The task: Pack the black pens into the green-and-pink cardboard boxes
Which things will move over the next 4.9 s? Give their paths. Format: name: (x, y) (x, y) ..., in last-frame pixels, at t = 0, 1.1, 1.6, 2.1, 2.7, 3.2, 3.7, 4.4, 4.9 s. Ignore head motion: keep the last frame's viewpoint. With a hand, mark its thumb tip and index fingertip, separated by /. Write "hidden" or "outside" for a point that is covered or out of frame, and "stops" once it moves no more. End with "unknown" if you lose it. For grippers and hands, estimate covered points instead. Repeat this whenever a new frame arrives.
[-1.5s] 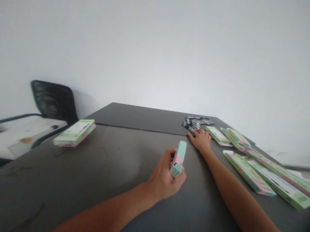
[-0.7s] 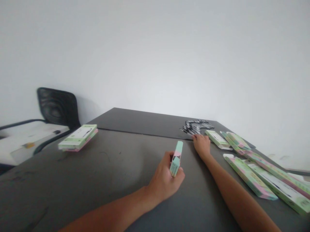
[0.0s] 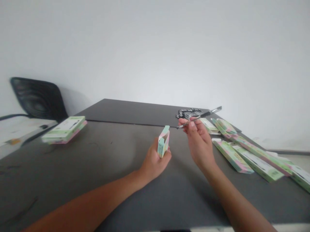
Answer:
green-and-pink cardboard pen box: (164, 142) (168, 149) (167, 146) (166, 147) (165, 149) (170, 148) (171, 153) (172, 161) (166, 151)
black capped pen: (200, 117) (194, 124) (181, 129) (178, 130) (171, 146) (173, 148) hidden hidden hidden
left hand: (168, 150)/(168, 147) (172, 158)/(172, 151) (173, 157)/(173, 146) unknown
right hand: (190, 122)/(186, 120) (179, 138)/(177, 135) (174, 141)/(172, 139) (173, 142)/(174, 139) (198, 150)/(197, 125) (186, 172)/(196, 133) (184, 153)/(189, 143) (182, 152)/(179, 151) (214, 125)/(201, 119)

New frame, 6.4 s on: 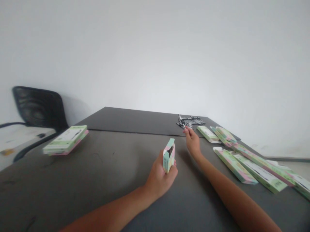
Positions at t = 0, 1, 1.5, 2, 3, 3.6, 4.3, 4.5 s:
green-and-pink cardboard pen box: (169, 156) (170, 160) (167, 160) (171, 160) (173, 162) (173, 162) (174, 163) (174, 165)
black capped pen: (183, 124) (195, 133) (174, 143) (179, 146) (184, 159) (180, 160) hidden hidden
left hand: (174, 166)/(174, 160) (176, 170)/(177, 162) (179, 168)/(178, 163) (177, 173)/(177, 165) (177, 175)/(179, 165) (177, 176)/(178, 166) (178, 177)/(178, 166) (179, 179)/(181, 166)
right hand: (185, 128)/(184, 128) (183, 147)/(182, 141) (172, 153)/(171, 150) (177, 152)/(184, 137) (187, 153)/(183, 144) (182, 151)/(187, 156) (198, 154)/(193, 158) (226, 141)/(206, 134)

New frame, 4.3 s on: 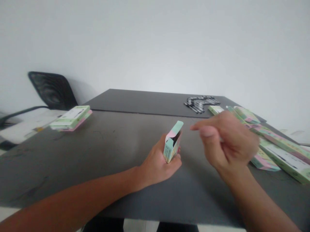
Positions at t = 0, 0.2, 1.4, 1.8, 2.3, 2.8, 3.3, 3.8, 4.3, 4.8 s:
green-and-pink cardboard pen box: (173, 142) (172, 144) (180, 151) (176, 145) (169, 135) (166, 136) (167, 138) (167, 139) (170, 142) (170, 143)
black capped pen: hidden hidden (195, 109) (188, 109) (184, 101) (203, 92) (186, 100) (190, 102) (201, 93) (196, 98)
left hand: (177, 157)/(178, 146) (177, 159)/(179, 146) (178, 162)/(180, 145) (174, 157)/(177, 144) (172, 146)/(173, 140) (173, 146)/(173, 139) (174, 148)/(174, 141) (176, 150)/(177, 147) (178, 156)/(180, 151) (178, 156)/(180, 150)
right hand: (197, 130)/(191, 136) (247, 113)/(215, 107) (193, 110)/(195, 110) (192, 111)/(196, 111) (186, 108)/(183, 108) (184, 112)/(181, 109) (172, 122)/(169, 120) (171, 124)/(166, 119) (180, 119)/(180, 118) (175, 126)/(174, 125)

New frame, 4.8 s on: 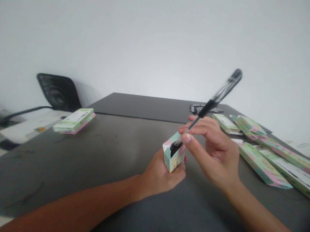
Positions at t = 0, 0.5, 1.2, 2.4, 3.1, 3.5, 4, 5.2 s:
green-and-pink cardboard pen box: (174, 153) (171, 152) (173, 149) (180, 154) (176, 151) (176, 153) (180, 161) (181, 152)
black capped pen: (206, 110) (190, 122) (185, 125) (188, 149) hidden hidden hidden hidden
left hand: (183, 167)/(185, 160) (188, 166)/(186, 155) (185, 163)/(185, 151) (185, 170)/(186, 162) (185, 167)/(188, 160) (182, 167)/(184, 156) (185, 176)/(186, 157) (196, 172)/(195, 158)
right hand: (183, 136)/(183, 135) (175, 143)/(176, 143) (174, 142)/(180, 136) (190, 140)/(186, 126) (180, 140)/(176, 139) (255, 130)/(209, 112) (229, 114)/(205, 115) (218, 114)/(207, 124)

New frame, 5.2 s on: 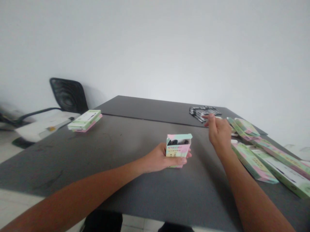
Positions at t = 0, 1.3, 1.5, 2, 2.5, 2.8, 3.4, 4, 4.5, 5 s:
green-and-pink cardboard pen box: (178, 148) (179, 156) (179, 156) (172, 145) (171, 141) (172, 143) (171, 141) (175, 142) (176, 146) (178, 146)
black capped pen: hidden hidden (198, 121) (203, 113) (214, 107) (205, 114) (188, 120) (190, 125) (193, 126) (190, 134)
left hand: (189, 163)/(189, 153) (184, 159)/(189, 151) (184, 158)/(187, 151) (181, 149)/(181, 146) (181, 148)/(180, 144) (182, 150)/(181, 143) (182, 148)/(180, 144) (182, 151)/(181, 147) (183, 155)/(183, 150) (184, 157)/(184, 150)
right hand: (211, 116)/(203, 125) (197, 121)/(201, 120) (197, 121)/(201, 120) (196, 117)/(198, 117) (197, 120)/(195, 118) (188, 130)/(188, 126) (180, 131)/(182, 132) (184, 129)/(190, 134) (184, 131)/(220, 97) (197, 125)/(195, 119)

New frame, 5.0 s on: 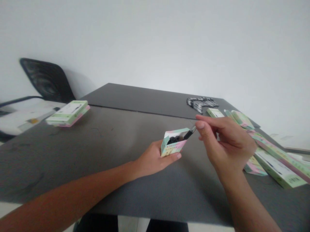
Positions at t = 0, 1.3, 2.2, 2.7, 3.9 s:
black capped pen: (188, 135) (183, 139) hidden hidden hidden
left hand: (180, 155)/(180, 147) (179, 155)/(179, 144) (183, 159)/(181, 155) (182, 164)/(182, 155) (178, 154)/(178, 143)
right hand: (198, 124)/(196, 118) (183, 128)/(187, 130) (183, 129)/(184, 131) (188, 128)/(191, 130) (231, 129)/(203, 122)

